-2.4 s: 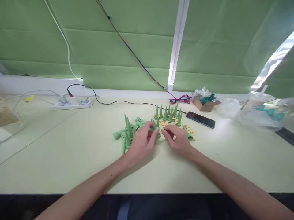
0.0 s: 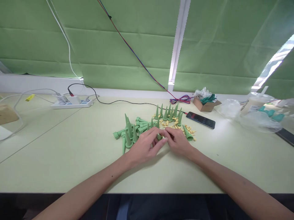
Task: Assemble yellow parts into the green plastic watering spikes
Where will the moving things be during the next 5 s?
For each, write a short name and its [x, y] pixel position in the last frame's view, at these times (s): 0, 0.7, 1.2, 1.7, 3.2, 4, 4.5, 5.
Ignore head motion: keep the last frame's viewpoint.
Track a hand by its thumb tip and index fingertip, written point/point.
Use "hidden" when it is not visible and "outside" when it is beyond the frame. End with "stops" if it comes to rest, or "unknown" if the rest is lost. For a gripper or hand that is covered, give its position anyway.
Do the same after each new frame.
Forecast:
green plastic watering spike: [159, 136] [161, 137] [161, 131] [165, 135] [164, 130] [162, 134] [161, 132] [161, 131]
left hand: [165, 140]/[166, 138] [167, 148]/[171, 138] [158, 136]/[165, 130] [160, 130]/[159, 144] [163, 135]/[160, 142] [162, 128]/[162, 146] [167, 137]/[159, 143] [164, 139]/[157, 143]
right hand: [164, 132]/[171, 139] [166, 129]/[171, 138] [167, 127]/[172, 136] [169, 126]/[173, 136] [171, 126]/[174, 136] [168, 128]/[171, 138] stops

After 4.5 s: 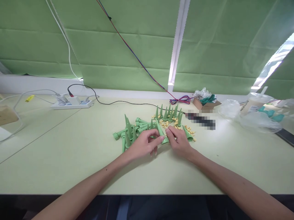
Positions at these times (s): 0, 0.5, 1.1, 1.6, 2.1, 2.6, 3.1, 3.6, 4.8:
green plastic watering spike: [161, 133] [161, 132] [164, 131] [164, 135] [165, 141] [163, 135] [161, 132] [159, 135] [160, 133]
left hand: [167, 138]/[159, 144] [164, 140]/[157, 143] [160, 135]/[160, 134] [164, 131]/[161, 147] [165, 137]/[159, 145] [164, 140]/[160, 136] [164, 137]/[159, 140] [162, 129]/[162, 139] [163, 134]/[157, 139]
right hand: [166, 130]/[173, 138] [166, 130]/[173, 138] [169, 127]/[174, 137] [168, 129]/[172, 138] [168, 129]/[173, 139] [167, 130]/[173, 139] [168, 129]/[173, 139] [166, 133]/[166, 140] [165, 133]/[170, 144]

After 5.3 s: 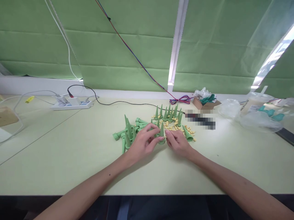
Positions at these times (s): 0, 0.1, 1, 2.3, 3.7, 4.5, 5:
left hand: [163, 137]/[159, 141] [162, 137]/[160, 140] [161, 130]/[157, 146] [165, 141]/[159, 138] [160, 137]/[162, 133] [160, 137]/[163, 128] [157, 124]/[158, 141]

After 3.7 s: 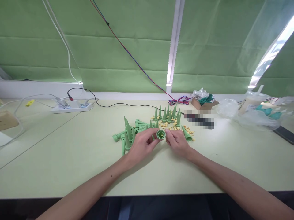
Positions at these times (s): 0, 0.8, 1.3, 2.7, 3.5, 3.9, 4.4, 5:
green plastic watering spike: [161, 134] [161, 131] [162, 132] [162, 132] [162, 131] [161, 134] [162, 138] [163, 141]
left hand: [159, 138]/[162, 134] [159, 137]/[162, 129] [156, 125]/[157, 142] [165, 137]/[160, 142] [161, 134]/[159, 135] [160, 129]/[159, 147] [163, 133]/[160, 147] [165, 139]/[159, 146]

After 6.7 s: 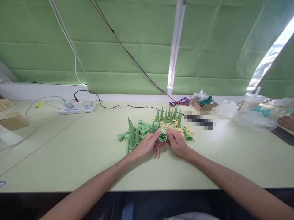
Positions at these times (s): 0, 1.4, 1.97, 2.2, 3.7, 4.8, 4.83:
green plastic watering spike: [163, 137] [162, 133] [163, 134] [164, 130] [165, 139] [164, 130] [164, 131]
left hand: [162, 128]/[163, 150] [164, 137]/[157, 142] [164, 138]/[165, 136] [161, 133]/[160, 131] [166, 138]/[158, 144] [162, 130]/[161, 138] [162, 129]/[161, 139]
right hand: [166, 132]/[170, 141] [166, 132]/[170, 142] [167, 129]/[170, 143] [171, 126]/[171, 139] [168, 131]/[171, 142] [170, 127]/[172, 139] [170, 127]/[171, 139]

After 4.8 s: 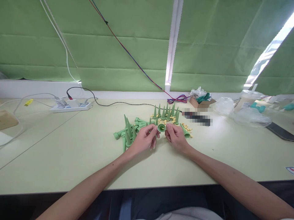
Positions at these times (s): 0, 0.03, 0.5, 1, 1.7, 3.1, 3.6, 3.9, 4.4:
green plastic watering spike: [161, 128] [161, 128] [161, 133] [161, 131] [162, 130] [160, 132] [159, 129] [158, 130] [157, 132]
left hand: [160, 127]/[158, 136] [160, 127]/[159, 137] [161, 128]/[163, 142] [162, 132]/[159, 140] [160, 136]/[161, 136] [166, 136]/[160, 141] [162, 129]/[160, 134] [161, 128]/[157, 139] [161, 128]/[158, 142]
right hand: [167, 124]/[169, 137] [167, 125]/[169, 137] [165, 127]/[168, 138] [165, 128]/[169, 138] [165, 126]/[170, 138] [162, 129]/[171, 138] [161, 130]/[170, 138] [159, 134]/[169, 140] [158, 138]/[165, 144]

